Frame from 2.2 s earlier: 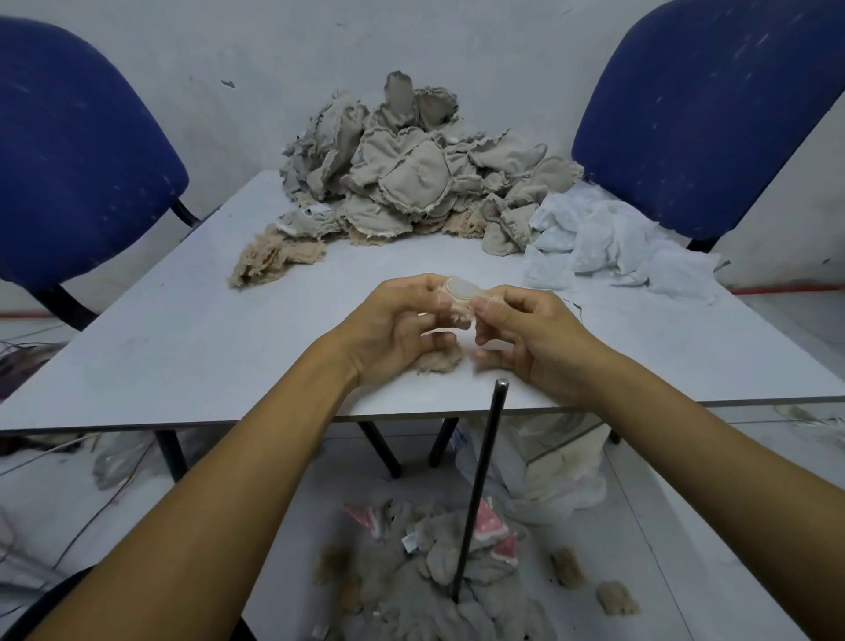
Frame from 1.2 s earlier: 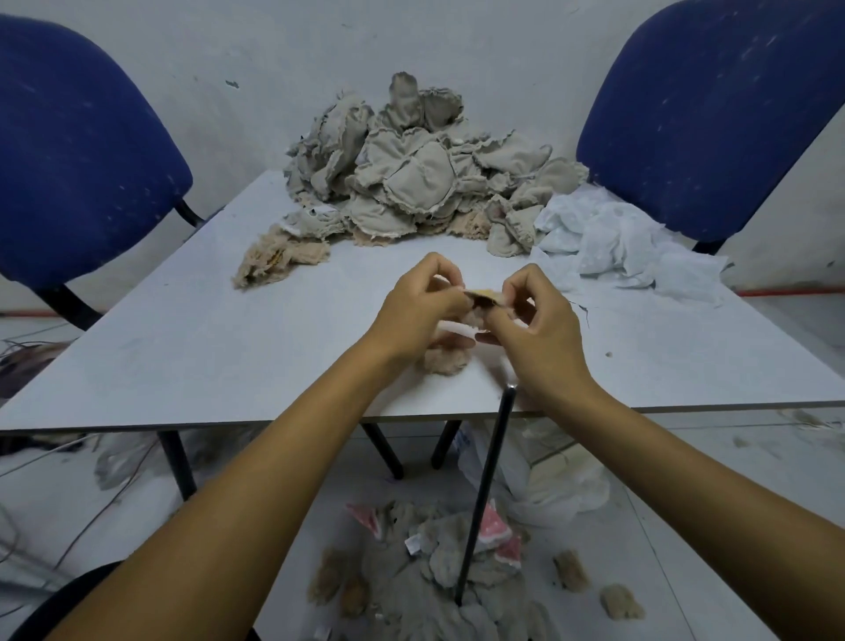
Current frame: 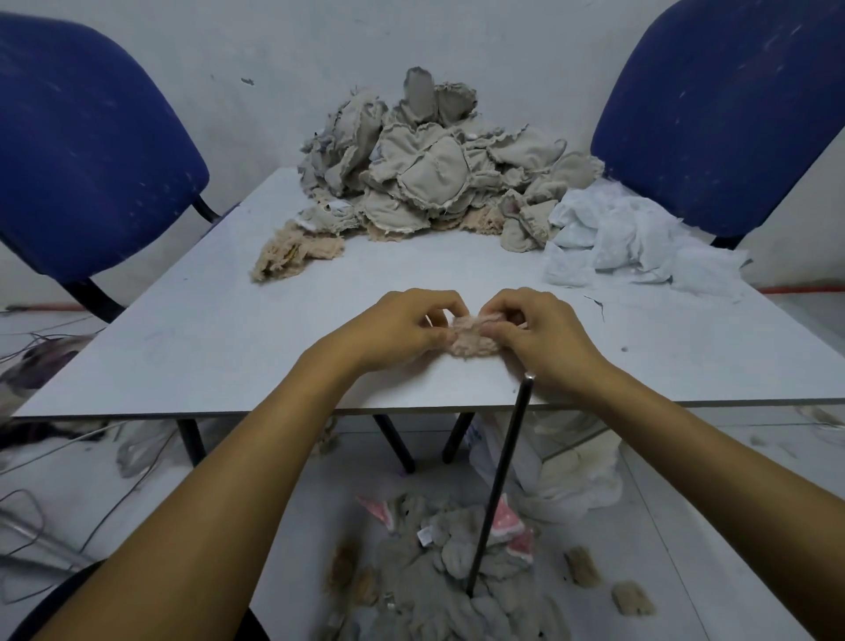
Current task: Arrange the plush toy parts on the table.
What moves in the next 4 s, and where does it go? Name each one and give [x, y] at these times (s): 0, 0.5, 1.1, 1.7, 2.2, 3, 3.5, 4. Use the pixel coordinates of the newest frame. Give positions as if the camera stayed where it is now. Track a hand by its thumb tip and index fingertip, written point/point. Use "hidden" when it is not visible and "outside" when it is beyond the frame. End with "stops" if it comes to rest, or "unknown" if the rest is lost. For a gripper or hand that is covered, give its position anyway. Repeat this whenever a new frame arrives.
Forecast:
small tan plush ear: [473, 338] [488, 303] [497, 318] [474, 381] [484, 384] [440, 318] [460, 292] [491, 285]
left hand: [460, 337]/[470, 328] [475, 290]/[468, 297] [485, 294]/[492, 306] [473, 310]/[485, 317] [474, 388]/[488, 358] [426, 310]/[439, 292] [457, 286]/[439, 287] [479, 305]/[457, 313]
right hand: [481, 325]/[477, 325] [481, 319]/[487, 319] [491, 325]/[500, 303] [489, 311]/[476, 286] [470, 307]/[454, 295] [439, 333]/[431, 300] [467, 280]/[455, 306] [487, 291]/[508, 305]

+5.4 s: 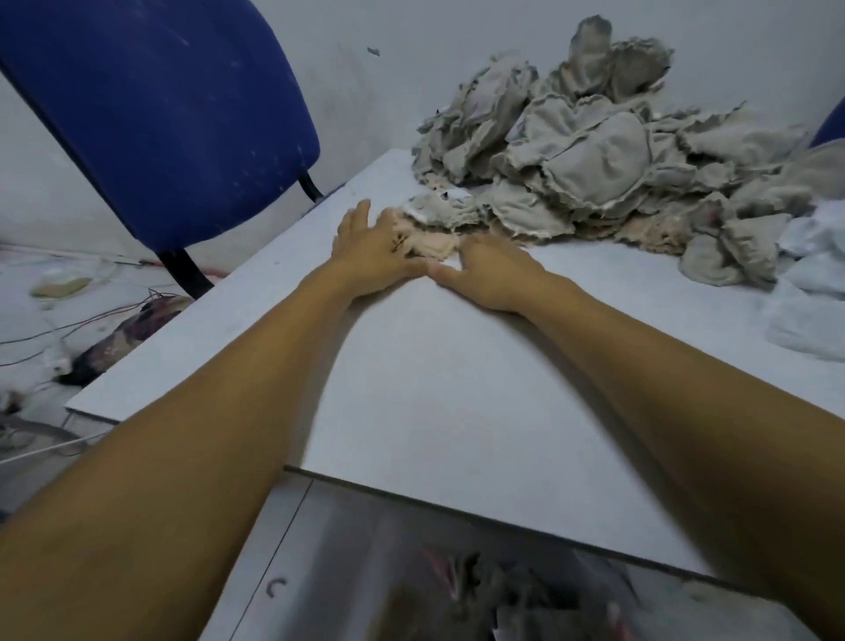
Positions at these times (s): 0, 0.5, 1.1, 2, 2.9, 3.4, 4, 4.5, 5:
bunch of tan plush pieces: [420, 241] [431, 239] [666, 402] hidden outside stops
small bunch of tan plush pieces: [656, 230] [656, 230] [656, 230] [619, 269] [680, 334] [764, 344] stops
small tan plush ear: hidden hidden hidden hidden hidden [715, 364] [797, 359] [791, 360] [784, 361]
left hand: [434, 263]/[385, 203] [459, 253]/[444, 256] [622, 387]/[588, 378] [629, 228]/[614, 242] [599, 291]/[599, 281] [747, 354]/[738, 329] [793, 353]/[770, 350] [817, 322]/[805, 358] [751, 393]/[745, 379]
right hand: [425, 262]/[461, 261] [414, 263]/[437, 244] [546, 415]/[536, 372] [642, 247]/[642, 226] [714, 386]/[695, 331] [707, 365]/[724, 359] [782, 407]/[733, 337] outside/[785, 361] [774, 363]/[830, 406]

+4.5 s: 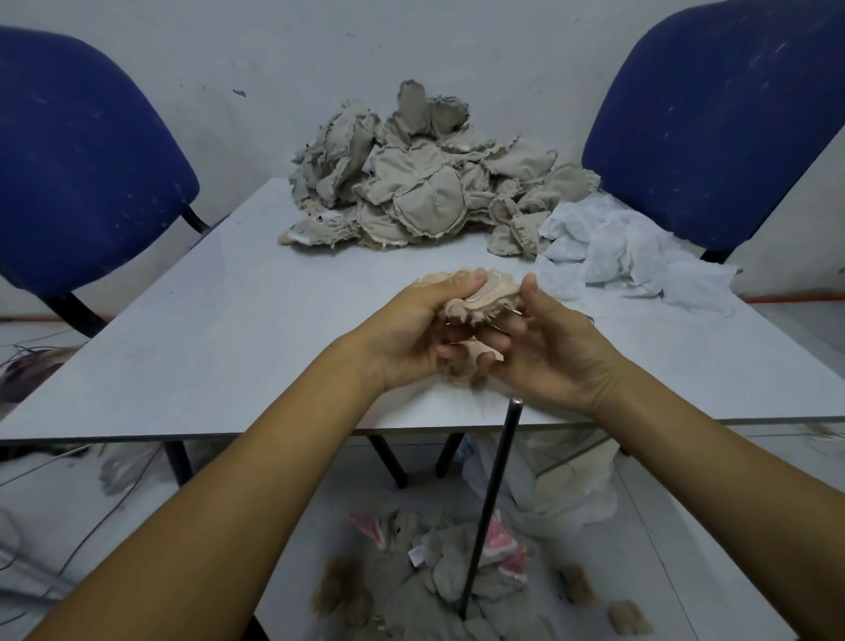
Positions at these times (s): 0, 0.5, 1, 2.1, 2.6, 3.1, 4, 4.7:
small tan plush ear: hidden [466, 364] [466, 364] [476, 372] [502, 339] [531, 341] [516, 388] [513, 404]
left hand: [490, 277]/[508, 298] [485, 321]/[479, 314] [464, 303]/[450, 322] [480, 365]/[489, 352] [487, 324]/[486, 329] [514, 348]/[516, 331] [501, 389]/[484, 389] [494, 432]/[498, 423]
right hand: [519, 281]/[484, 299] [493, 302]/[514, 319] [485, 325]/[496, 330] [500, 369]/[494, 363] [498, 360]/[500, 345] [542, 336]/[523, 342] [514, 420]/[534, 398] [524, 424]/[530, 422]

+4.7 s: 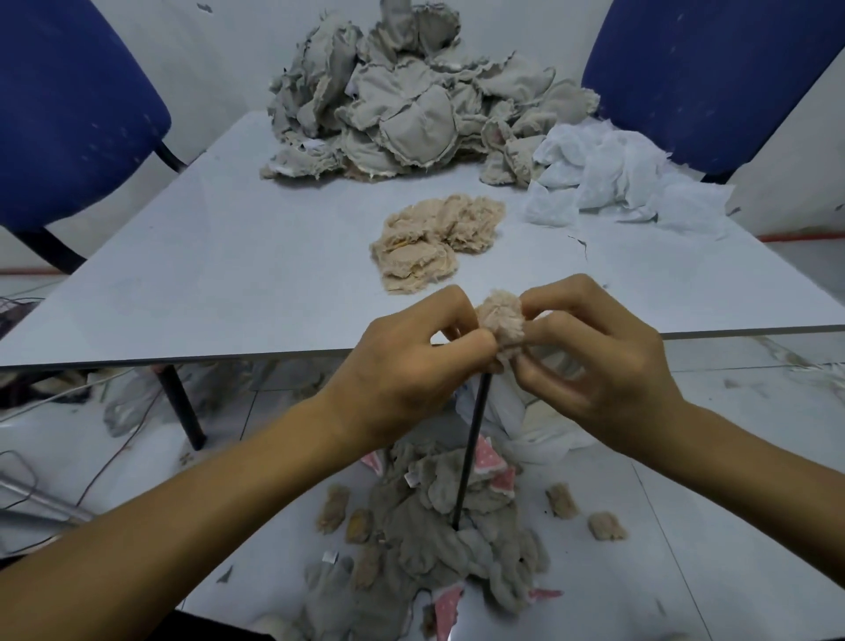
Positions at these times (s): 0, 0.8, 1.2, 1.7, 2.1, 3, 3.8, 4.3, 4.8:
small tan plush ear: [502, 319] hidden hidden [290, 575] stops
small tan plush ear: hidden hidden [432, 269] [467, 299] [471, 286] [502, 255] [506, 302] [502, 317] [492, 261]
left hand: [482, 342]/[486, 332] [434, 287]/[462, 301] [428, 278]/[431, 254] [471, 292]/[464, 279] [477, 297]/[474, 260] [495, 264]/[492, 277] [499, 313]/[486, 308] [472, 319]/[472, 317] [472, 272]/[451, 265]
right hand: [511, 331]/[518, 331] [505, 267]/[485, 252] [445, 284]/[435, 270] [473, 289]/[464, 268] [468, 300]/[473, 263] [512, 246]/[512, 262] [508, 314]/[517, 300] [504, 337]/[509, 330] [501, 270]/[525, 274]

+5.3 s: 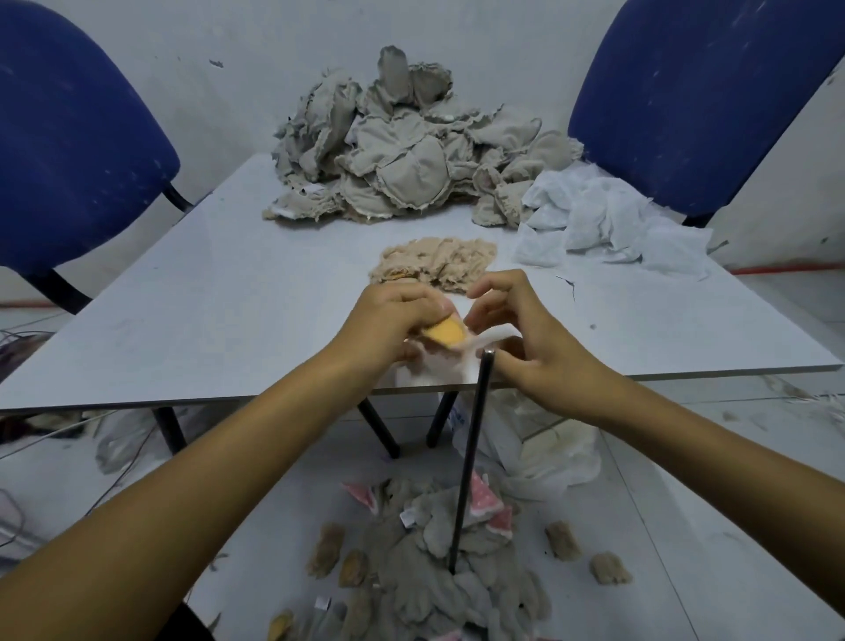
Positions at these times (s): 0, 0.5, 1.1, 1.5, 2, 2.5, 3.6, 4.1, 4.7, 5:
small tan plush ear: hidden [424, 306] [435, 316] [455, 305] [478, 296] [483, 298] [489, 309] [494, 355] [506, 317] [498, 357]
left hand: [443, 303]/[456, 317] [409, 317]/[414, 299] [421, 306]/[435, 284] [451, 282]/[453, 289] [461, 283]/[455, 302] [463, 304]/[451, 305] [475, 322]/[451, 312] [479, 371]/[471, 357] [471, 323]/[465, 318] [467, 337]/[473, 339]
right hand: [483, 352]/[468, 300] [478, 337]/[454, 331] [451, 306]/[448, 283] [455, 317]/[458, 303] [500, 295]/[442, 314] [478, 313]/[496, 307] [501, 319]/[516, 314] [499, 372]/[495, 353] [505, 324]/[512, 314] [499, 355]/[500, 346]

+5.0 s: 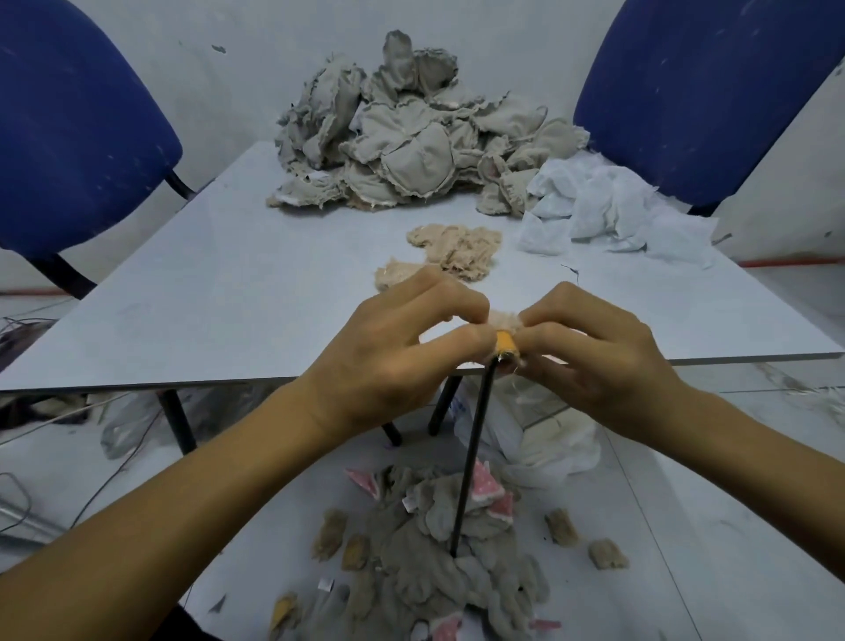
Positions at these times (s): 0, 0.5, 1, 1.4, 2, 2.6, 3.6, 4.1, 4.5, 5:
small tan plush ear: [504, 340] [504, 279] [491, 280] [469, 312] hidden hidden hidden hidden hidden hidden
small tan plush ear: hidden hidden hidden hidden [412, 321] [465, 309] [478, 276] [477, 266] [485, 270] [490, 277]
left hand: [474, 319]/[480, 322] [494, 308]/[480, 290] [480, 291]/[458, 290] [462, 298]/[477, 296] [420, 332]/[428, 298] [479, 282]/[457, 314] [468, 261]/[459, 270] [472, 262]/[461, 274] [476, 280]/[457, 285] [496, 278]/[479, 255]
right hand: [505, 339]/[506, 330] [496, 303]/[507, 300] [507, 289]/[526, 295] [507, 321]/[492, 289] [481, 317]/[462, 308] [460, 335]/[459, 289] [481, 279]/[487, 289] [478, 279]/[490, 290] [492, 281]/[500, 290] [497, 279]/[519, 281]

